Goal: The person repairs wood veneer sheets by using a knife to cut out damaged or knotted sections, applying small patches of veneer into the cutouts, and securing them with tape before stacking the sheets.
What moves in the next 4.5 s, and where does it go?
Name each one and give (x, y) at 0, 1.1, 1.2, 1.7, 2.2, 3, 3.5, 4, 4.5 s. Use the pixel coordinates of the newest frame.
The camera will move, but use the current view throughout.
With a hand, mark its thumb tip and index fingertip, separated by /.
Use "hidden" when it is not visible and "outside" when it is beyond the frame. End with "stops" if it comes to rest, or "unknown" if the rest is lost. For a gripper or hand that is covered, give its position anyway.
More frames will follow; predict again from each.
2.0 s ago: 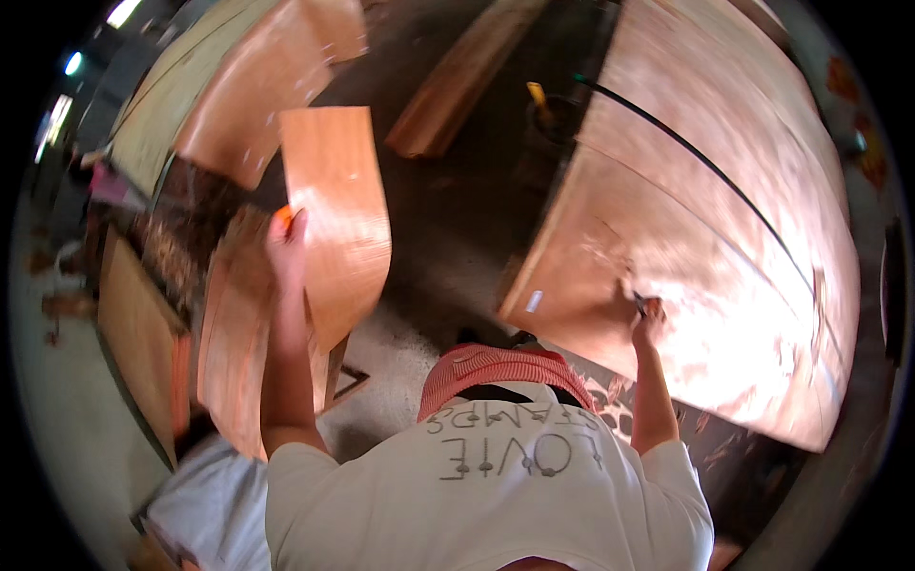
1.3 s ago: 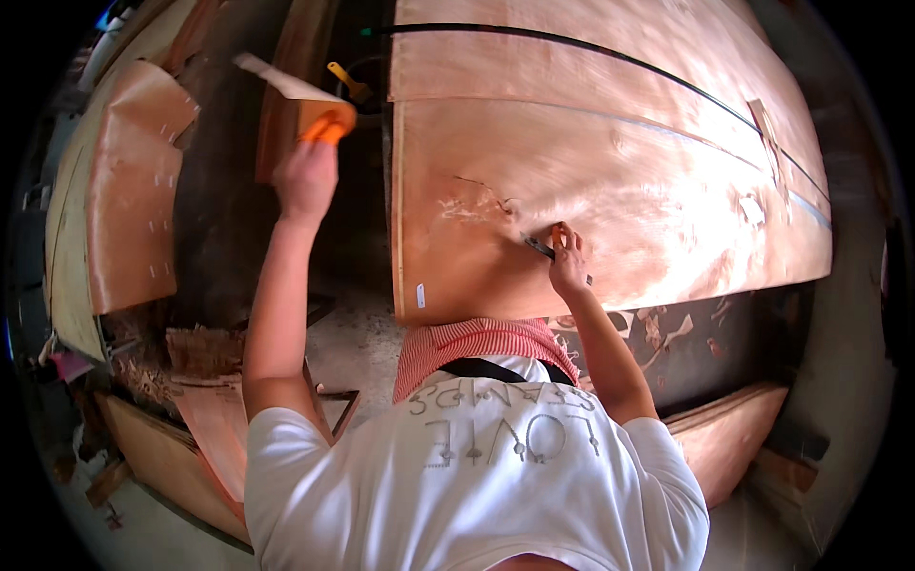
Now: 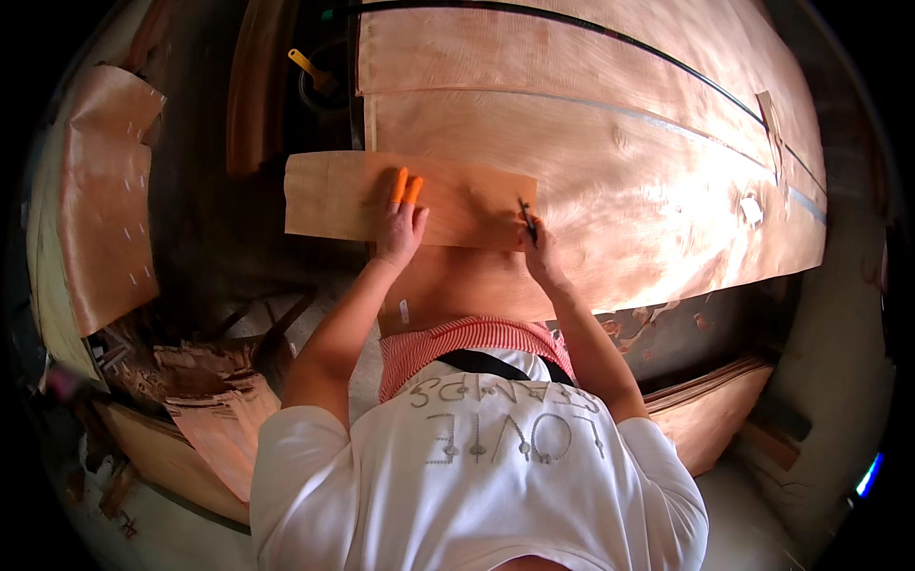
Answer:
black knife: (529, 223) (471, 240) (490, 245) (509, 203) (445, 175) (525, 248) (545, 261) (547, 202) (540, 219)
left hand: (428, 211)/(419, 183) (431, 196)/(404, 171) (429, 196)/(403, 171) (429, 198)/(404, 173) (430, 198)/(404, 172) (445, 206)/(439, 174) stops
right hand: (523, 229)/(524, 219) (493, 260)/(489, 244) (516, 260)/(495, 243) (554, 199)/(520, 200) (484, 170)/(446, 175) (526, 270)/(534, 273) (543, 269)/(549, 253) (532, 217)/(535, 219) (535, 213)/(526, 216)

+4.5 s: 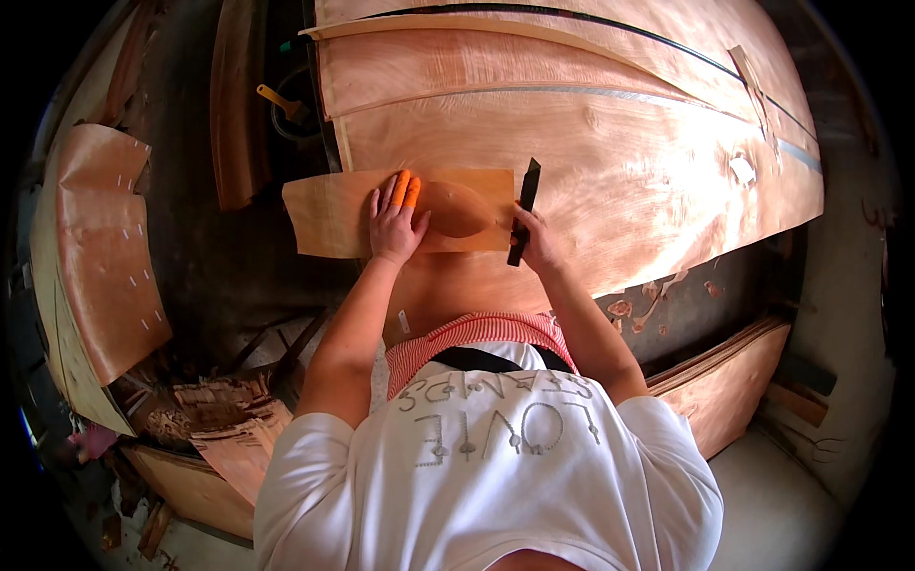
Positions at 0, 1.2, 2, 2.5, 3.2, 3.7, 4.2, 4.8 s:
rectangular veneer strip: (399, 213) (347, 161) (553, 51) stops
black knife: (523, 211) (501, 217) (500, 218) (577, 330) (590, 345) (611, 316) (513, 225) (522, 240)
left hand: (425, 213)/(417, 182) (310, 184)/(310, 173) (474, 260)/(472, 213) (478, 265)/(477, 221) (476, 263)/(482, 224) (477, 263)/(481, 224) (477, 261)/(483, 223) (487, 267)/(496, 230)
right hand: (517, 206)/(509, 211) (501, 206)/(479, 203) (501, 205)/(482, 204) (572, 343)/(569, 340) (584, 363)/(583, 359) (604, 338)/(604, 340) (500, 238)/(499, 242) (504, 253)/(503, 254)

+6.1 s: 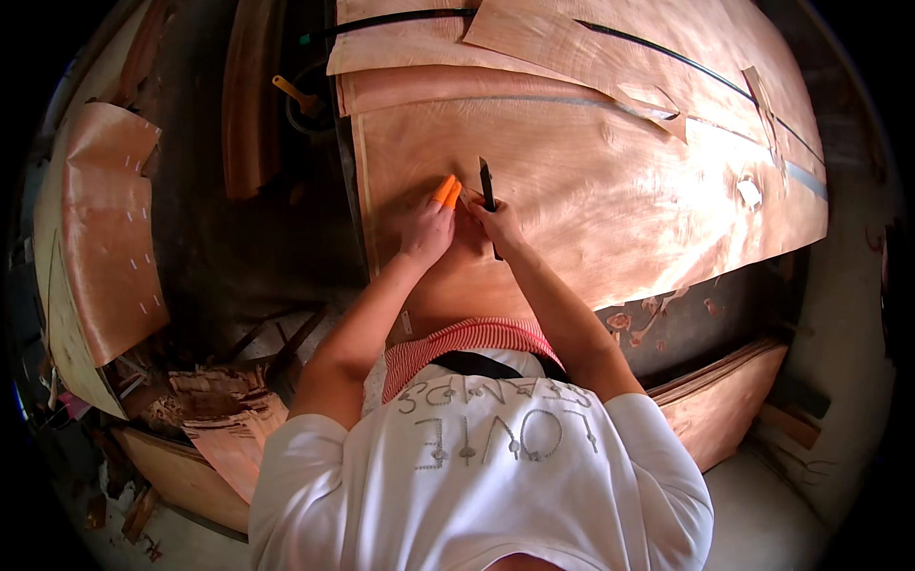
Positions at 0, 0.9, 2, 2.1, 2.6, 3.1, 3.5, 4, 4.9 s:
black knife: (489, 200) (501, 248) (437, 187) (432, 185) (476, 239) (483, 291) (462, 286) (472, 288) (451, 273)
large veneer sheet: (622, 193) (622, 193) (622, 193) (622, 193) (622, 193) (622, 193) (622, 193) (622, 193) (644, 186)
long black rod: (636, 40) (636, 40) (636, 40) (636, 40) (636, 40) (636, 40) (636, 40) (636, 40) outside
left hand: (452, 214)/(453, 203) (448, 237)/(455, 219) (411, 228)/(400, 202) (402, 225)/(392, 200) (420, 237)/(422, 210) (365, 240)/(352, 214) (353, 286)/(350, 261) (334, 66)/(331, 35) (313, 46)/(301, 44)
right hand: (470, 204)/(471, 208) (482, 249)/(482, 256) (424, 203)/(431, 200) (423, 203)/(430, 199) (473, 247)/(472, 233) (492, 290)/(482, 271) (476, 291)/(478, 266) (469, 289)/(484, 275) (457, 277)/(475, 268)

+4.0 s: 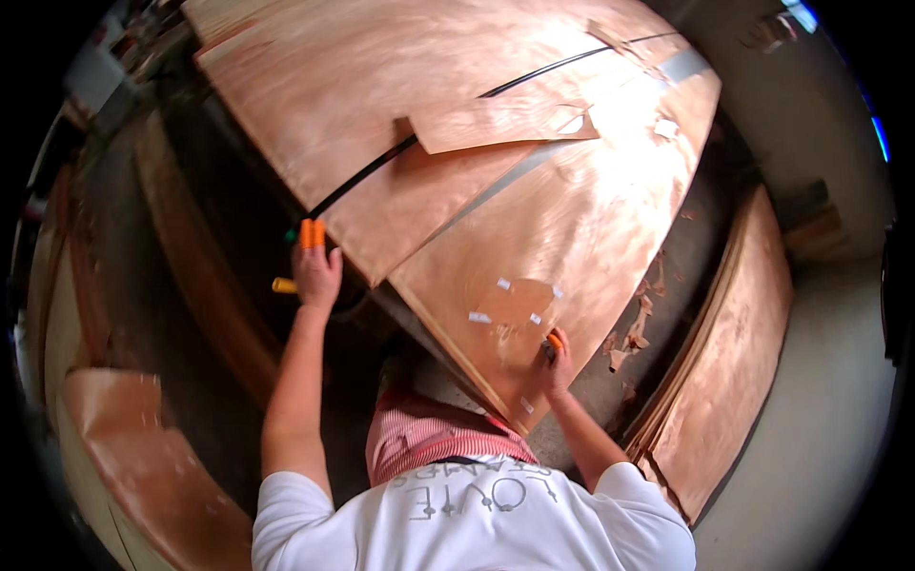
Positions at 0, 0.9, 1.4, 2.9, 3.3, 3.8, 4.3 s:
black knife: (550, 350) (528, 351) (527, 351) (494, 333) (590, 439) (574, 432) (569, 407)
large veneer sheet: (593, 221) (605, 191) (603, 189) (597, 251) (633, 303) (616, 310) (607, 310)
long black rod: (508, 86) (477, 56) (507, 99) (591, 270) (455, 403) stops
left hand: (336, 250)/(317, 224) (299, 241)/(283, 244) (312, 385)/(303, 387) (445, 419)/(433, 415) (473, 419)/(463, 419) (480, 416)/(471, 419) (482, 418)/(475, 421)
right hand: (549, 352)/(552, 335) (534, 351)/(543, 335) (531, 351)/(542, 335) (496, 347)/(492, 330) (579, 443)/(578, 435) (571, 440)/(575, 430) (558, 411)/(560, 401)

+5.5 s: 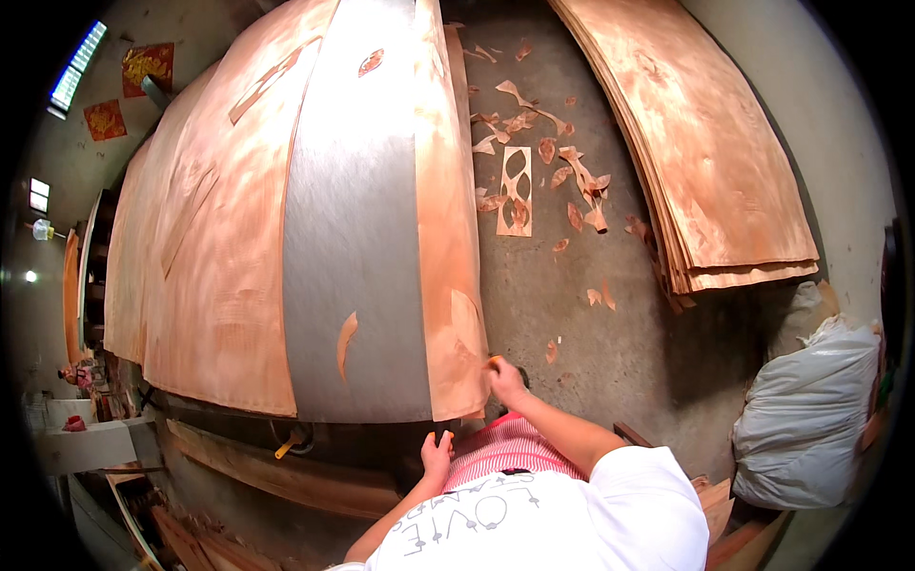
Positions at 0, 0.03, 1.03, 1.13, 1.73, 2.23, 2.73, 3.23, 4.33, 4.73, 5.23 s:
black knife: (490, 365) (477, 365) (558, 360) (580, 362) (781, 330) (823, 281) (844, 254) (849, 255) (820, 237) (808, 243) (806, 252)
large veneer sheet: (448, 207) (448, 208) (486, 223) (500, 224) (602, 184) (676, 136) (713, 130) (741, 143) (707, 170) (695, 176) (715, 195)
long black rod: (439, 430) (440, 430) (563, 421) (583, 425) (784, 379) (824, 324) (842, 292) (848, 287) (826, 267) (812, 270) (809, 278)
left hand: (447, 432)/(450, 438) (449, 432)/(451, 438) (481, 426)/(481, 413) (480, 417)/(478, 406) (600, 354)/(591, 349) (628, 292)/(624, 309) (673, 257)/(673, 255) (740, 258)/(739, 258) (722, 267)/(720, 268) (706, 276)/(707, 278) (721, 277)/(719, 284)
right hand: (487, 372)/(488, 366) (478, 380)/(480, 373) (546, 378)/(553, 361) (563, 379)/(565, 369) (786, 330)/(784, 345) (828, 284)/(824, 296) (839, 262)/(840, 271) (844, 261)/(843, 262) (818, 240)/(817, 234) (804, 247)/(807, 241) (802, 256)/(804, 249)

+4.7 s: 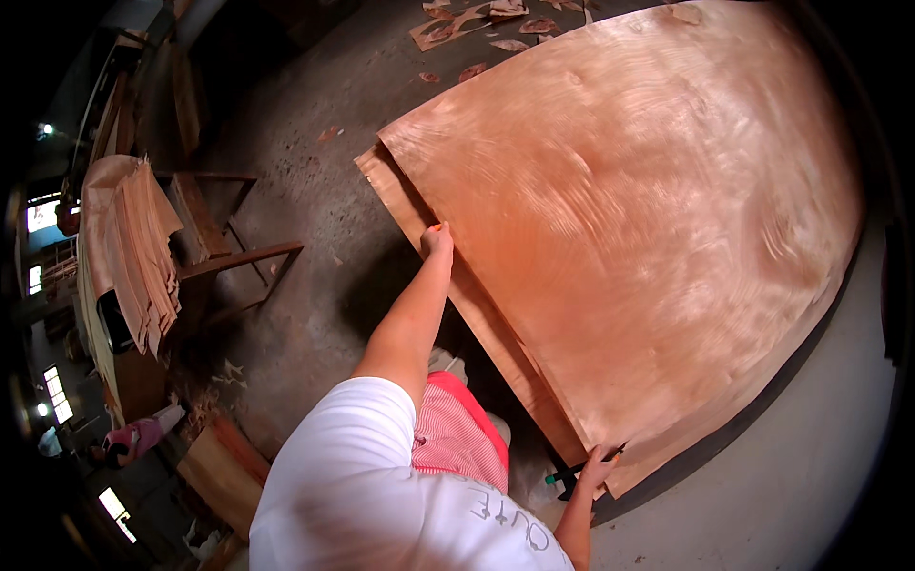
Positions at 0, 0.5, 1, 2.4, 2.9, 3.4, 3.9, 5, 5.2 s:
black knife: (612, 454) (601, 456) (580, 444) hidden hidden hidden hidden hidden hidden
large veneer sheet: (636, 207) (632, 256) (585, 267) (723, 248) (718, 219) stops
long black rod: (565, 474) (556, 471) (542, 461) (732, 373) (728, 313) (696, 408) (689, 261) (677, 407) (683, 388)
left hand: (446, 222)/(447, 227) (452, 245)/(453, 258) (466, 250)/(466, 268) (521, 351)/(526, 325) (367, 260)/(366, 238) (304, 259)/(310, 237) (287, 211)/(293, 195) (288, 272)/(298, 254) (279, 255)/(288, 238)
right hand: (600, 445)/(618, 453) (587, 446)/(606, 453) (571, 438)/(583, 447) (500, 502)/(492, 503) (488, 495)/(480, 495) (425, 482)/(421, 478) (443, 512)/(442, 514) (407, 479)/(401, 475) (408, 459)/(404, 456)

